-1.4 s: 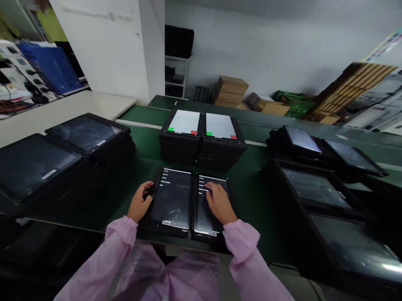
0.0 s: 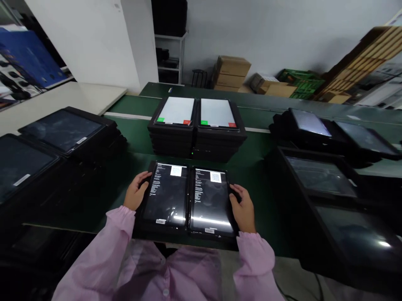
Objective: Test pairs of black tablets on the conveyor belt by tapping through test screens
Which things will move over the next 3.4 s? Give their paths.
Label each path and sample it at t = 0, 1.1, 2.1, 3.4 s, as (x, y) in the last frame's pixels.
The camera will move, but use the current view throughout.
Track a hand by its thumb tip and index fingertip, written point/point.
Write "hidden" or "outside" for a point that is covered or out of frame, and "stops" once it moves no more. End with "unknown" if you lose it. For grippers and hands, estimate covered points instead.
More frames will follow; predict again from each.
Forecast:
left hand: (149, 181)/(148, 172) (154, 172)/(154, 168) (152, 169)/(153, 160) (153, 169)/(154, 162)
right hand: (232, 194)/(234, 185) (230, 193)/(231, 187) (224, 188)/(229, 182) (226, 185)/(230, 177)

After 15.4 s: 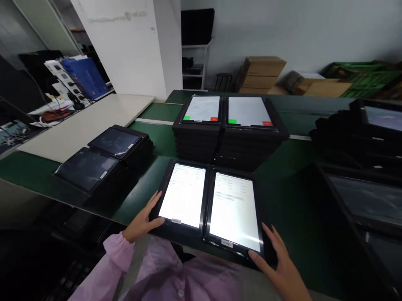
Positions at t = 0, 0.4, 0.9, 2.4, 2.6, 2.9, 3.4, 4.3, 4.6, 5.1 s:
left hand: (163, 216)/(160, 192) (167, 201)/(162, 184) (167, 199)/(162, 184) (159, 225)/(162, 213) (161, 226)/(163, 213) (160, 227)/(162, 214) (162, 226)/(163, 215) (232, 200)/(244, 196) (235, 199)/(247, 196) (223, 199)/(235, 193)
right hand: (252, 243)/(263, 224) (249, 225)/(260, 215) (247, 224)/(260, 214) (219, 251)/(218, 231) (219, 251)/(218, 230) (216, 250)/(215, 229) (242, 249)/(238, 231) (266, 214)/(259, 199) (261, 205)/(253, 194) (265, 211)/(257, 200)

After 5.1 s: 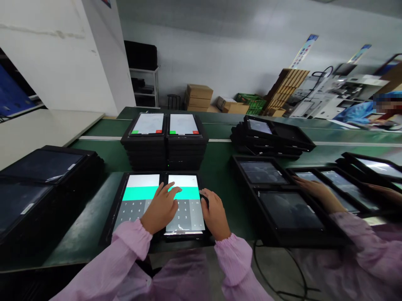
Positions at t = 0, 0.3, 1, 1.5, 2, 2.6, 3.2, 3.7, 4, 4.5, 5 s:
left hand: (174, 200)/(183, 192) (161, 213)/(168, 203) (161, 216)/(169, 204) (162, 212)/(168, 202) (103, 218)/(109, 210) (137, 213)/(145, 202) (142, 209)/(152, 199) (116, 219)/(126, 205) (117, 225)/(127, 213) (106, 220)/(111, 215) (108, 218)/(112, 214)
right hand: (204, 200)/(199, 193) (196, 207)/(190, 201) (195, 205)/(190, 197) (195, 202)/(191, 194) (194, 203)/(190, 195) (172, 208)/(167, 201) (158, 204)/(152, 197) (151, 211)/(144, 204) (148, 211)/(141, 206) (155, 206)/(149, 200) (182, 193)/(180, 185)

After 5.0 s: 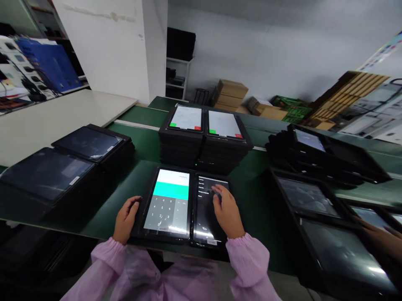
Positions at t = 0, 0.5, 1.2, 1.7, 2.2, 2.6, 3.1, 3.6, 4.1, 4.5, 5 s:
left hand: (138, 202)/(141, 198) (138, 194)/(139, 190) (181, 212)/(190, 205) (154, 206)/(164, 195) (153, 209)/(164, 201) (174, 201)/(184, 195) (170, 200)/(181, 192) (158, 175)/(158, 162) (161, 177)/(161, 164) (153, 180)/(155, 169) (154, 183)/(155, 172)
right hand: (216, 195)/(213, 186) (235, 201)/(234, 192) (240, 203)/(239, 197) (240, 204)/(239, 198) (240, 205)/(239, 199) (240, 203)/(238, 197) (241, 203)/(238, 197) (238, 202)/(237, 197) (237, 203)/(236, 197) (239, 204)/(236, 197) (233, 204)/(235, 199)

